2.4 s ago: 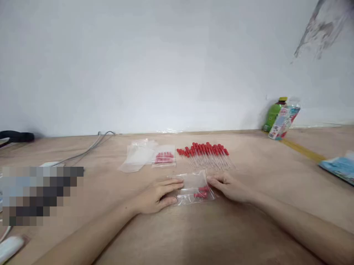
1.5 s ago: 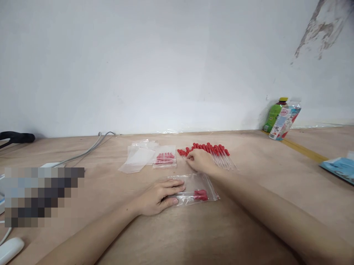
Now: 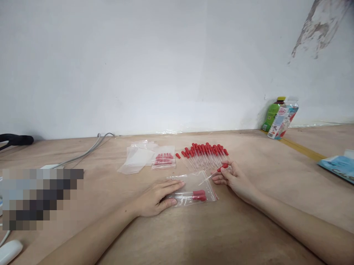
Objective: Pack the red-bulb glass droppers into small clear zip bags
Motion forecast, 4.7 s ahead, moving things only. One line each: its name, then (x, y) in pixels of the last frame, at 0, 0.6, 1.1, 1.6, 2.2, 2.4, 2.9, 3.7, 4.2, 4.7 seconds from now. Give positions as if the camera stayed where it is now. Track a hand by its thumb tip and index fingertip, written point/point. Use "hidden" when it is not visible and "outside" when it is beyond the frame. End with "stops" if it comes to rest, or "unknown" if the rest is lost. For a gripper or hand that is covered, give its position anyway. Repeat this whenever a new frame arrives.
red-bulb glass dropper: (215, 174) (194, 188) (192, 191) (192, 191) (192, 191) (192, 191) hidden hidden hidden hidden
red-bulb glass dropper: (184, 163) (184, 163) (184, 163) (184, 158) (214, 172) (204, 179) (190, 187) stops
red-bulb glass dropper: hidden hidden hidden hidden hidden hidden (189, 161) (189, 160) (195, 148) (219, 166)
right hand: (218, 166)/(222, 164) (207, 185)/(203, 185) (203, 162)/(202, 162) (181, 157)/(181, 151) (219, 168)/(223, 164) (213, 176)/(214, 174) (204, 181)/(205, 185) (184, 157)/(187, 155) (193, 144)/(194, 150) (217, 162)/(223, 153)

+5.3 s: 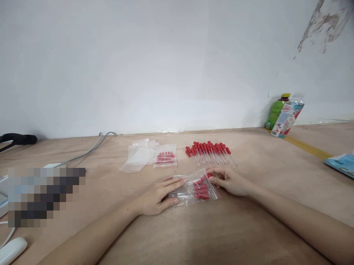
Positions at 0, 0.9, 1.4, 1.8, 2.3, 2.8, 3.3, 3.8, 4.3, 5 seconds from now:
clear zip bag: (194, 187) (194, 188) (196, 151) (168, 154) stops
clear zip bag: hidden hidden (140, 155) (140, 157) (152, 152) (192, 191) (194, 190) (194, 189) (195, 188) hidden
red-bulb glass dropper: (199, 180) (191, 183) hidden hidden hidden hidden hidden hidden hidden hidden
red-bulb glass dropper: hidden hidden hidden hidden hidden hidden (191, 155) (223, 165) (224, 168) (223, 169)
left hand: (178, 201)/(187, 181) (178, 203)/(189, 187) (146, 162)/(145, 157) (144, 165)/(143, 161) (155, 167)/(158, 154) (181, 213)/(191, 190) (177, 199)/(187, 188) (177, 207)/(188, 188) (177, 206)/(187, 188) unknown
right hand: (210, 179)/(205, 181) (205, 174)/(204, 175) (208, 148)/(204, 147) (173, 149)/(174, 147) (202, 155)/(201, 157) (189, 152)/(192, 150) (187, 151)/(189, 151) (219, 160)/(228, 151) (227, 160)/(231, 158) (225, 162)/(230, 161)

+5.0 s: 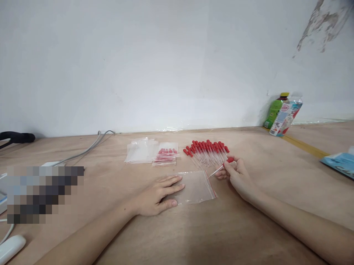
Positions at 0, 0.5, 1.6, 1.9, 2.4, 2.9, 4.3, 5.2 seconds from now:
clear zip bag: hidden hidden (192, 187) (193, 185) (192, 187) (191, 185) (190, 180) (190, 182)
red-bulb glass dropper: (221, 167) (226, 165) (222, 167) (212, 173) (204, 185) (201, 180) (193, 190) (193, 191)
right hand: (224, 160)/(228, 159) (230, 158)/(235, 156) (226, 160)/(230, 157) (217, 168)/(220, 165) (212, 187)/(214, 182) (208, 178)/(210, 179) (206, 181)/(210, 177) (186, 154)/(185, 150)

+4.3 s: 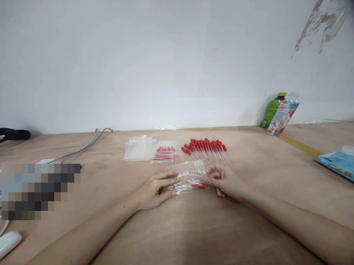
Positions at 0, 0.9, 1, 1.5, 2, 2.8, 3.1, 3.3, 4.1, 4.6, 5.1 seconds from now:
red-bulb glass dropper: (190, 156) (187, 154) (187, 153) (209, 145) (219, 165) (190, 184) stops
red-bulb glass dropper: hidden hidden hidden (194, 158) (194, 158) (194, 158) (194, 158) (194, 158) (221, 143) (218, 163) (201, 175)
right hand: (203, 179)/(208, 174) (184, 153)/(183, 149) (184, 153)/(184, 148) (208, 144)/(205, 143) (218, 163)/(223, 156) (203, 179)/(205, 184) (206, 165)/(205, 168) (196, 155)/(195, 156) (221, 136)/(219, 138) (222, 155)/(226, 154) (210, 174)/(211, 173)

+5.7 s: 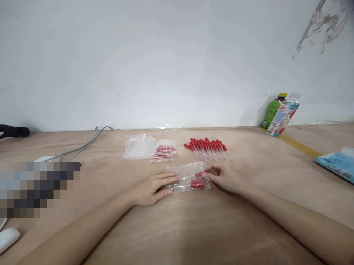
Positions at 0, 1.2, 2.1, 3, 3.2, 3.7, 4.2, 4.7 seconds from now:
red-bulb glass dropper: hidden (194, 148) (202, 168) (187, 175) (187, 175) (187, 175) (187, 175) hidden
red-bulb glass dropper: hidden hidden hidden hidden (196, 151) (197, 146) (218, 159) (197, 168)
right hand: (204, 174)/(204, 174) (192, 144)/(194, 145) (210, 164)/(210, 162) (203, 154)/(202, 155) (196, 149)/(196, 150) (195, 142)/(197, 147) (215, 154)/(224, 148) (206, 167)/(206, 164)

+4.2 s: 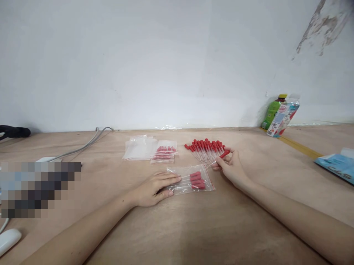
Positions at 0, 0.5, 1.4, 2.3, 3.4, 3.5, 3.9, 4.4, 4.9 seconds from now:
clear zip bag: (190, 179) (190, 179) (189, 178) (190, 178) (169, 149) stops
clear zip bag: hidden hidden hidden hidden (139, 147) (139, 147) (139, 146) (181, 173) (184, 185)
red-bulb glass dropper: (218, 160) (198, 169) (189, 173) (185, 175) hidden hidden hidden hidden hidden
left hand: (172, 193)/(183, 179) (171, 193)/(181, 174) (172, 192)/(182, 176) (172, 193)/(183, 181) (140, 157)/(139, 151) (140, 158)/(139, 154) (132, 154)/(133, 152) (161, 182)/(172, 181) (175, 191)/(180, 180)
right hand: (216, 155)/(224, 149) (207, 168)/(206, 165) (199, 169)/(199, 167) (197, 171)/(200, 175) (175, 148)/(174, 153) (175, 154)/(177, 160) (199, 155)/(199, 157) (191, 152)/(193, 153) (193, 146)/(196, 150)

